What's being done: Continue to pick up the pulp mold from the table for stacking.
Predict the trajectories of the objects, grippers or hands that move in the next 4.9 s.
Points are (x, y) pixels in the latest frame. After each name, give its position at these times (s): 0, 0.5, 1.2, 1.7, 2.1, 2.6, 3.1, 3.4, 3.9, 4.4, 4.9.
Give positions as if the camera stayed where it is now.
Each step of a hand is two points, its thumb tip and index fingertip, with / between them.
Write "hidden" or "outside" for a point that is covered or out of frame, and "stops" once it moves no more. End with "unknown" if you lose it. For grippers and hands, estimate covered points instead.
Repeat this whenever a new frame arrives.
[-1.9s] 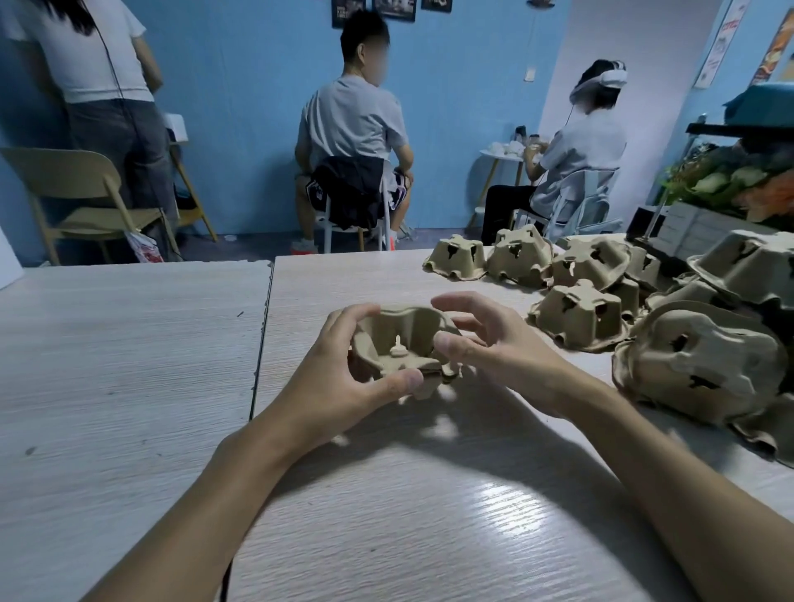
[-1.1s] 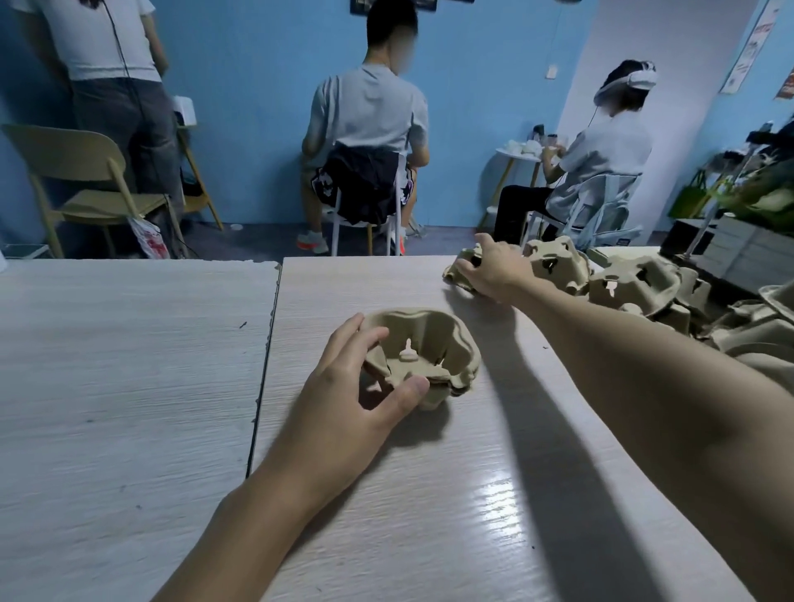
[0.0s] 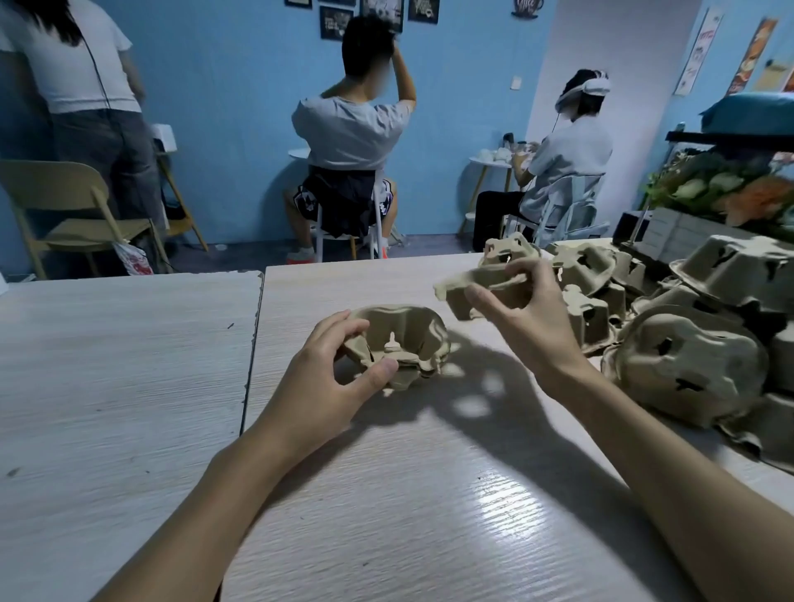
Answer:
stack of nested pulp molds: (397, 346) (403, 366) (412, 351) (414, 350) (413, 350) (413, 356) (411, 356) (459, 368) (524, 390) (482, 381) (483, 382)
brown pulp mold: (481, 293) (397, 324) hidden hidden hidden hidden hidden hidden hidden hidden hidden
brown pulp mold: (586, 320) (586, 320) (550, 315) (516, 282) (502, 318) (431, 295) (413, 333) hidden hidden hidden hidden
brown pulp mold: (686, 364) (686, 364) (686, 364) (686, 364) (686, 364) (686, 364) (686, 364) (686, 364) (706, 377) (639, 357) (664, 364)
left hand: (394, 363)/(374, 320) (400, 374)/(348, 287) (410, 369)/(399, 335) (407, 373)/(400, 335) (410, 374)/(400, 336) (408, 372)/(364, 289) (404, 373)/(392, 345) (456, 395)/(440, 371) (530, 431)/(502, 376) (482, 409)/(460, 367) (482, 409)/(460, 362)
right hand: (463, 289)/(497, 271) (421, 332)/(424, 293) (530, 309)/(560, 281) (511, 301)/(537, 258) (472, 332)/(494, 273) (434, 322)/(452, 285) (432, 334)/(428, 301) (547, 347)/(552, 312) (678, 381)/(671, 314) (612, 375)/(656, 293) (646, 365)/(662, 324)

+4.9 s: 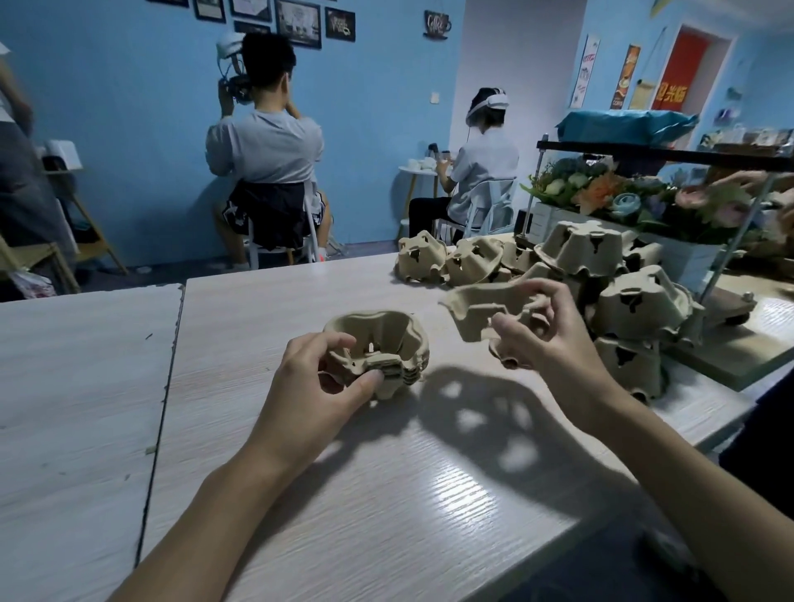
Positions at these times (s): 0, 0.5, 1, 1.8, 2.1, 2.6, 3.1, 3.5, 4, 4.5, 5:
brown pulp mold: (494, 315) (386, 323) hidden hidden hidden hidden hidden hidden hidden hidden hidden
brown pulp mold: hidden (530, 341) (519, 340) (473, 358) (470, 358) (486, 344) (437, 290) (375, 333) hidden hidden hidden
brown pulp mold: (546, 278) (546, 278) (546, 278) (546, 278) (546, 278) (546, 278) (546, 278) (546, 278) (511, 312) (507, 313) (483, 315)
left hand: (378, 375)/(359, 339) (387, 379)/(322, 290) (380, 375)/(366, 342) (378, 376)/(366, 350) (377, 374)/(364, 350) (373, 374)/(360, 346) (378, 376)/(360, 339) (377, 378)/(341, 306) (385, 378)/(370, 339) stops
right hand: (492, 320)/(509, 291) (396, 351)/(404, 292) (494, 339)/(506, 312) (475, 354)/(477, 320) (467, 353)/(473, 321) (475, 368)/(487, 287) (443, 310)/(474, 278) (404, 339)/(409, 313) (501, 316)/(517, 282) (513, 304)/(521, 274) (486, 338)/(497, 265)

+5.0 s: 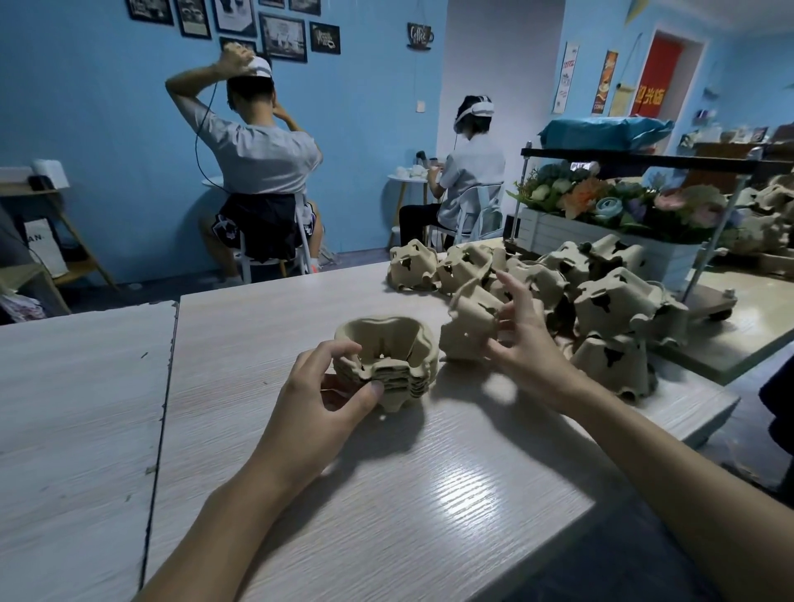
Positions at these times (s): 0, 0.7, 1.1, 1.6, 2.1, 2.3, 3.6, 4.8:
stack of nested pulp molds: (387, 361) (436, 368) (450, 362) (450, 352) (416, 347) (415, 348) (421, 356) (475, 345)
brown pulp mold: (474, 323) (476, 301) (490, 328) hidden hidden hidden hidden hidden
brown pulp mold: (536, 283) (536, 283) (536, 283) (514, 295) (494, 310) (492, 320) (436, 281) hidden
left hand: (379, 387)/(367, 352) (431, 388)/(401, 324) (446, 387)/(406, 304) (443, 382)/(432, 346) (409, 374)/(395, 340) (409, 375)/(396, 340) (416, 379)/(387, 334) (470, 375)/(461, 336)
right hand: (479, 343)/(487, 272) (466, 324)/(477, 292) (494, 323)/(495, 293) (513, 294)/(518, 268) (486, 331)/(499, 274) (476, 346)/(480, 281) (460, 311)/(451, 306) (569, 295)/(564, 260)

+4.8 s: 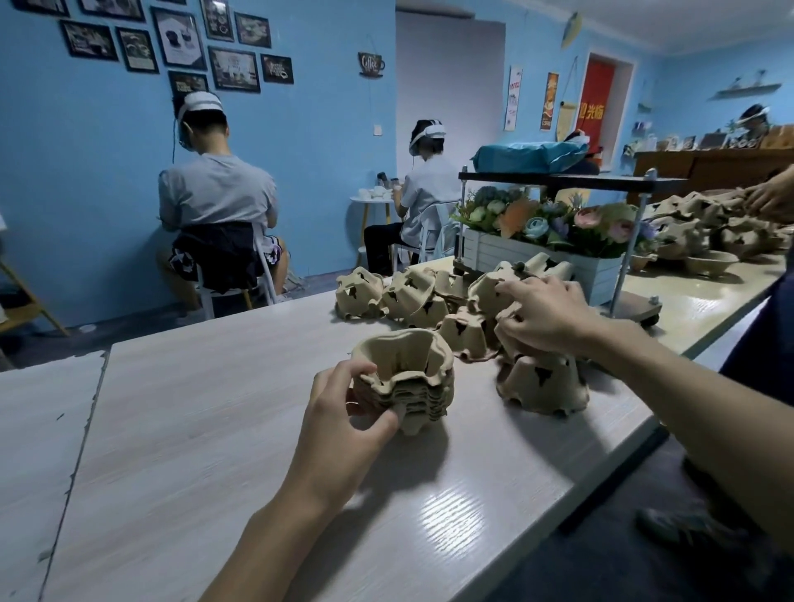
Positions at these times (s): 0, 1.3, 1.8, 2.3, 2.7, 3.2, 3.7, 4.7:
stack of nested pulp molds: (402, 379) (390, 377) (377, 379) (369, 379) (365, 379) (364, 380) (376, 396) (394, 390)
brown pulp mold: (527, 329) (498, 343) (490, 379) (447, 352) (448, 358) (452, 348) (367, 354) hidden
brown pulp mold: (543, 381) (543, 381) (543, 381) (543, 381) (543, 381) (543, 381) (543, 381) (511, 353)
left hand: (399, 409)/(386, 371) (382, 411)/(368, 379) (370, 413)/(356, 381) (365, 409)/(349, 382) (361, 409)/(346, 382) (359, 409)/(341, 379) (374, 417)/(322, 344) (384, 415)/(369, 381)
right hand: (500, 316)/(495, 281) (480, 323)/(471, 288) (491, 382)/(454, 348) (459, 376)/(426, 330) (456, 389)/(446, 310) (437, 365)/(452, 327) (394, 358)/(390, 315) (524, 362)/(517, 310)

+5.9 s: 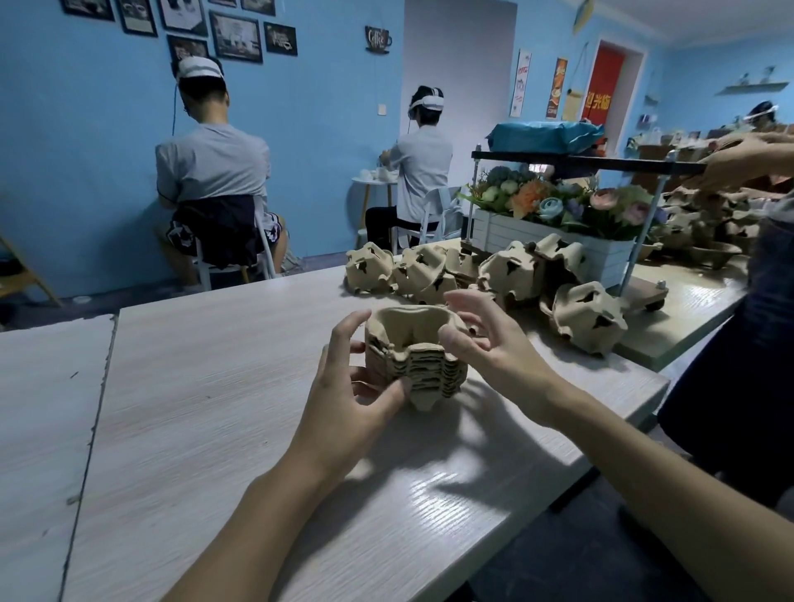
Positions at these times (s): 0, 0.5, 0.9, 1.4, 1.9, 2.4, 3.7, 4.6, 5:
stack of nested pulp molds: (417, 362) (431, 358) (431, 355) (432, 356) (432, 358) (432, 356) (436, 349) (447, 326) (449, 324)
brown pulp mold: (586, 317) (586, 317) (591, 315) (551, 306) (540, 349) (557, 306) (553, 287) (458, 288) hidden
left hand: (409, 381)/(377, 314) (419, 390)/(412, 344) (416, 390)/(409, 343) (418, 390)/(410, 343) (417, 390)/(409, 343) (417, 390)/(406, 333) (423, 390)/(408, 321) (445, 362)/(426, 300) (444, 363)/(427, 301)
right hand: (434, 331)/(434, 296) (567, 316)/(586, 277) (588, 323)/(597, 278) (544, 322)/(564, 270) (509, 390)/(507, 305) (542, 317)/(558, 285) (558, 314)/(555, 308) (536, 288)/(549, 268) (539, 276)/(555, 262)

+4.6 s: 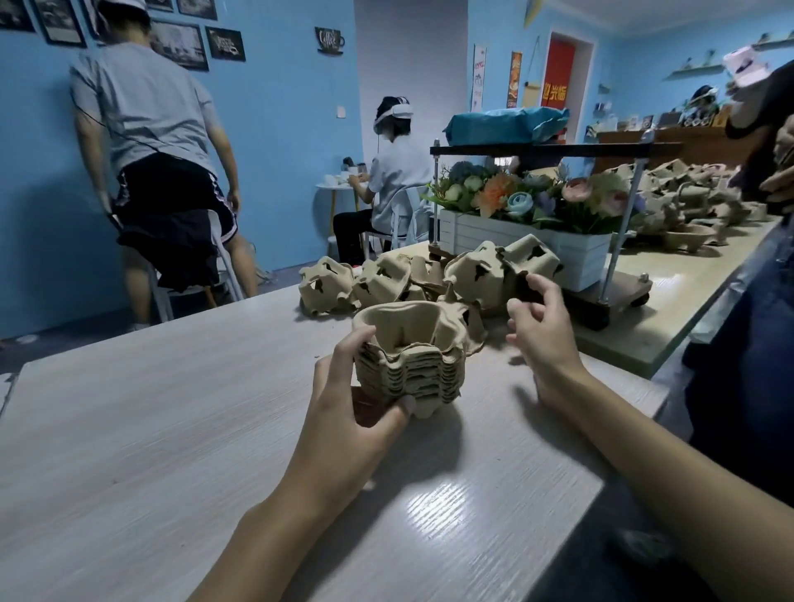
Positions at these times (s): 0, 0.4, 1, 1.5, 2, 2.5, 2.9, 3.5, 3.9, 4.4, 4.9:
stack of nested pulp molds: (411, 359) (412, 356) (411, 355) (391, 362) (391, 366) (394, 379) (390, 364) (393, 360) (393, 361) (392, 362) (380, 360)
brown pulp mold: (531, 259) (529, 266) (570, 279) (485, 343) (482, 311) (395, 315) (388, 333) hidden hidden hidden hidden
brown pulp mold: (479, 276) (479, 276) (479, 276) (479, 276) (479, 276) (479, 276) (479, 276) (516, 312) (502, 321) (485, 352) (482, 326)
left hand: (412, 402)/(382, 330) (411, 404)/(383, 331) (410, 402)/(379, 329) (399, 385)/(367, 354) (392, 382)/(360, 354) (391, 382)/(332, 312) (393, 382)/(365, 336) (396, 381)/(366, 336) (394, 377)/(364, 336) (390, 377)/(363, 338) (379, 374)/(352, 336)
right hand: (512, 297)/(524, 273) (514, 283)/(529, 264) (543, 266)/(533, 240) (480, 360)/(469, 330) (490, 333)/(491, 333) (452, 339)/(420, 315) (473, 325)/(465, 296) (521, 314)/(510, 277) (506, 355)/(521, 274) (503, 360)/(502, 318) (510, 340)/(508, 325)

